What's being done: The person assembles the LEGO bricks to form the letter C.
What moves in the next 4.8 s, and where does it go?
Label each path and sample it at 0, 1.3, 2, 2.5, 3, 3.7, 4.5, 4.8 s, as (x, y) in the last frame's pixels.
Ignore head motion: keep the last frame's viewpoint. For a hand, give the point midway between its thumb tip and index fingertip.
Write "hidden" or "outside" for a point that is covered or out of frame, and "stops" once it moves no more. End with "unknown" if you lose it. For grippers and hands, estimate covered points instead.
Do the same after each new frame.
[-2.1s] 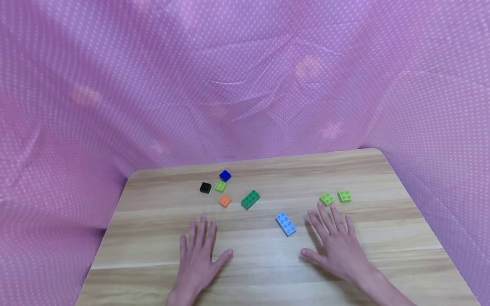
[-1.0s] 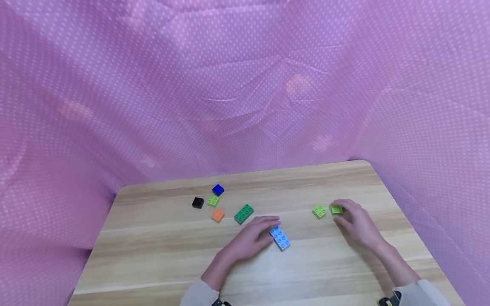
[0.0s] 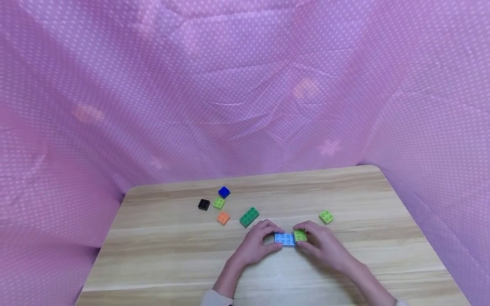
lime green 2x2 brick: (300, 235) (297, 238) (298, 236) (299, 231) (299, 230) (296, 226) stops
orange 2x2 brick: (224, 218) (224, 218) (224, 218) (224, 218) (223, 217) (268, 224) (272, 224) (274, 225)
left hand: (281, 238) (281, 238) (263, 225) (217, 214) (218, 217) (268, 223) (273, 222) (275, 224)
right hand: (293, 235) (288, 238) (287, 235) (290, 230) (291, 230) (288, 225) stops

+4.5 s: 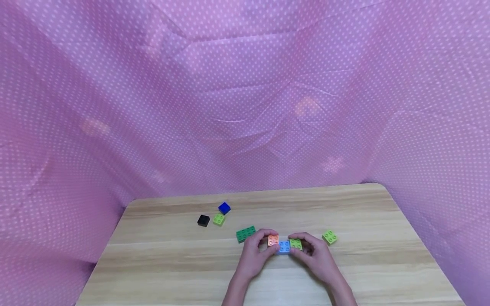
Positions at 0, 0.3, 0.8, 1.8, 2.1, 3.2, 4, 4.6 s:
black 2x2 brick: (203, 220) (203, 220) (203, 220) (203, 220) (203, 220) (204, 222) (230, 221) (270, 240)
left hand: (275, 239) (276, 241) (276, 242) (275, 245) (272, 242) (204, 224) (228, 223) (267, 238)

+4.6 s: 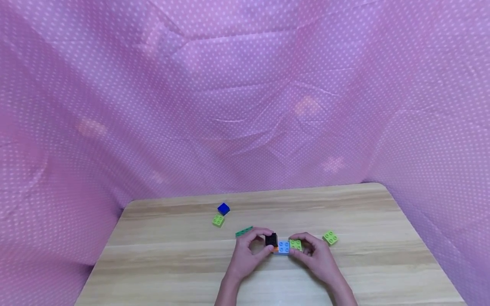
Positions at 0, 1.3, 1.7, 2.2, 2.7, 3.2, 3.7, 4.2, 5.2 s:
lime green 2x2 brick: (218, 220) (218, 220) (218, 220) (218, 220) (218, 219) (218, 219) (218, 217) (240, 223) (274, 240)
left hand: (269, 239) (273, 241) (274, 242) (273, 240) (227, 218) (215, 218) (215, 217) (236, 223) (272, 239)

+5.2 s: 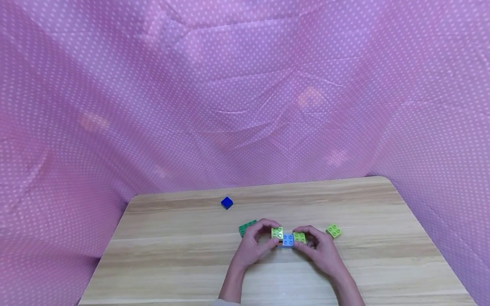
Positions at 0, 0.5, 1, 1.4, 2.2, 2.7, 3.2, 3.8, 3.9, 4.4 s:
dark blue 2x2 brick: (227, 203) (227, 203) (227, 203) (227, 203) (227, 203) (227, 203) (226, 200) (236, 206) (244, 211) (276, 228)
left hand: (275, 232) (277, 232) (276, 231) (277, 232) (258, 220) (221, 202) (223, 200) (233, 206) (240, 211) (271, 227)

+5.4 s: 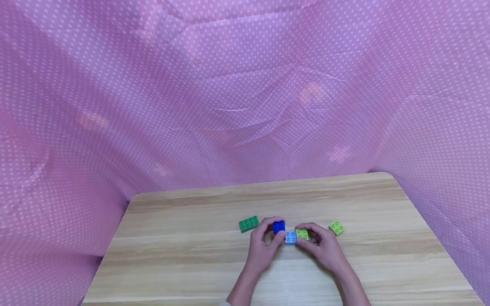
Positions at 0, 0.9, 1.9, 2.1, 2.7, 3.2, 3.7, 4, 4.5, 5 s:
dark green 2x4 brick: (249, 224) (249, 224) (249, 224) (250, 223) (261, 213) (290, 221) stops
left hand: (280, 225) (281, 225) (239, 221) (241, 224) (250, 216) (280, 222) stops
right hand: (293, 234) (293, 234) (293, 234) (293, 234) (292, 233) (292, 233) (292, 233) (293, 233) (308, 226) (331, 224)

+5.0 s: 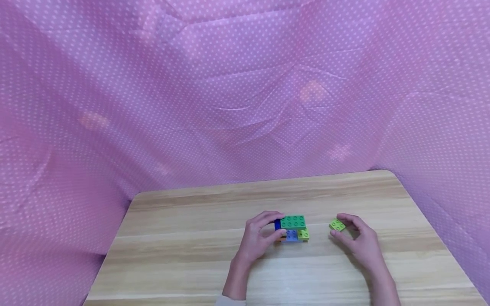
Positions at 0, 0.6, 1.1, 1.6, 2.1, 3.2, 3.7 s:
dark green 2x4 brick: (293, 222) (294, 223) (294, 223) (294, 223) (293, 223) (289, 210) (286, 209)
lime green 2x2 brick: (338, 224) (337, 220) (311, 225) (309, 226) (307, 222) (301, 219) (297, 215)
right hand: (332, 222) (329, 220) (302, 224) (297, 225) (297, 220) (295, 224) (293, 226)

